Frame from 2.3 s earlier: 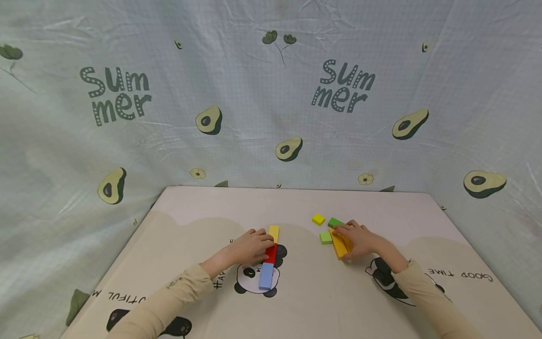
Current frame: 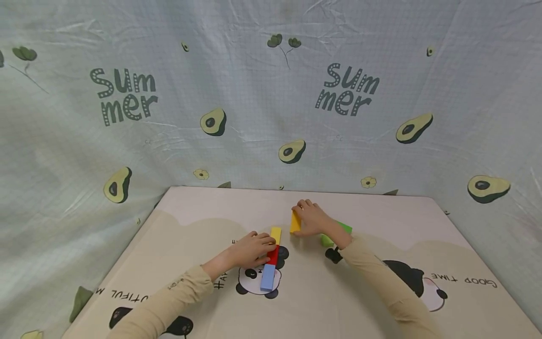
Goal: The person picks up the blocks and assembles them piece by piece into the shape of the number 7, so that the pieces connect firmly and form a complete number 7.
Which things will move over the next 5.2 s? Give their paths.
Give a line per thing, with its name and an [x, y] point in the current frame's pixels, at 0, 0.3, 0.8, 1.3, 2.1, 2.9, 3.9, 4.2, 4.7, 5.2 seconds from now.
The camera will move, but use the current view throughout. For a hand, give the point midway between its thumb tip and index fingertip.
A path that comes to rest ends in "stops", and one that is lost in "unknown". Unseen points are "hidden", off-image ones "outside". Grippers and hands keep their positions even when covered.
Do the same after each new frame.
long orange-yellow block: [296, 222] [290, 219] [283, 216] [281, 216] stops
right hand: [289, 221] [284, 218] [278, 216] [276, 215] stops

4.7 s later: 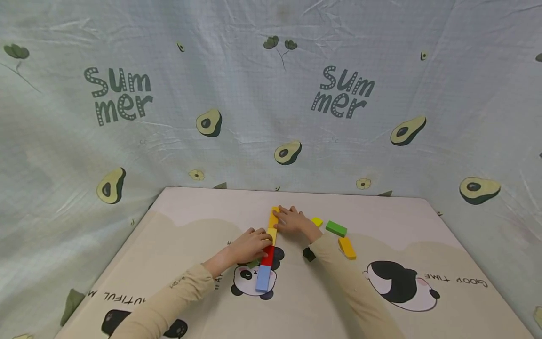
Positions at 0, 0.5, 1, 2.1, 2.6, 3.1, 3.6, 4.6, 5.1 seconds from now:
right hand: [270, 218] [270, 219] [270, 220] [270, 220] [272, 220] [275, 222] [290, 217] [312, 220] [311, 224]

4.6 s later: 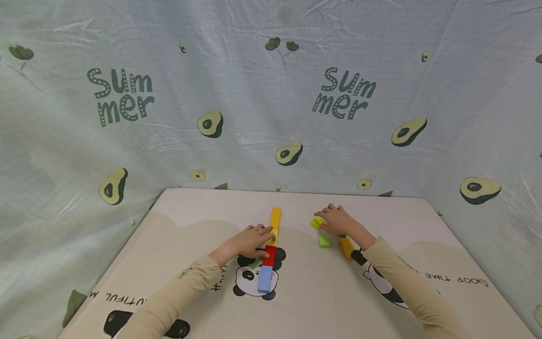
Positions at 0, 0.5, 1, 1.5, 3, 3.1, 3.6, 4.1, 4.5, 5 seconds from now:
small bright yellow block: [317, 223] [316, 223] [315, 224] [315, 224] [302, 215] [300, 213] [292, 201] [285, 199] [280, 203] [278, 203]
right hand: [314, 221] [312, 224] [308, 227] [311, 227] [297, 215] [294, 214] [287, 202] [280, 200] [275, 204] [275, 205]

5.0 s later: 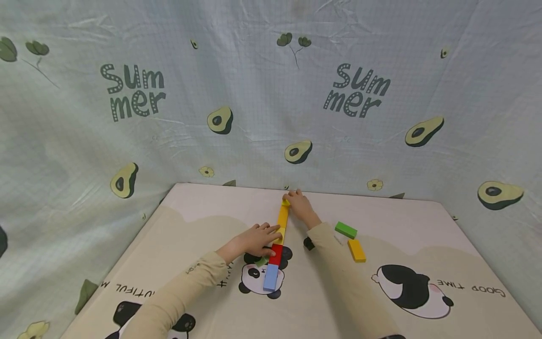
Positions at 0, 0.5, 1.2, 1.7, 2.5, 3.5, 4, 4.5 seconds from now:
right hand: [283, 204] [284, 205] [284, 207] [284, 208] [288, 208] [304, 219] [313, 228] [333, 238]

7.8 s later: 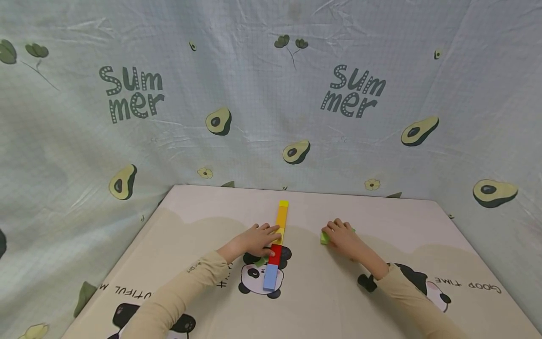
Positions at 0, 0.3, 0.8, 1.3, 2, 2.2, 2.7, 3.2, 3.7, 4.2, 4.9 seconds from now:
small light green block: [324, 238] [321, 234] [311, 221] [293, 206] [275, 204] stops
right hand: [321, 237] [317, 233] [307, 220] [291, 207] [272, 202] [270, 202] [271, 206] [272, 209] [273, 212] [274, 210] [275, 207]

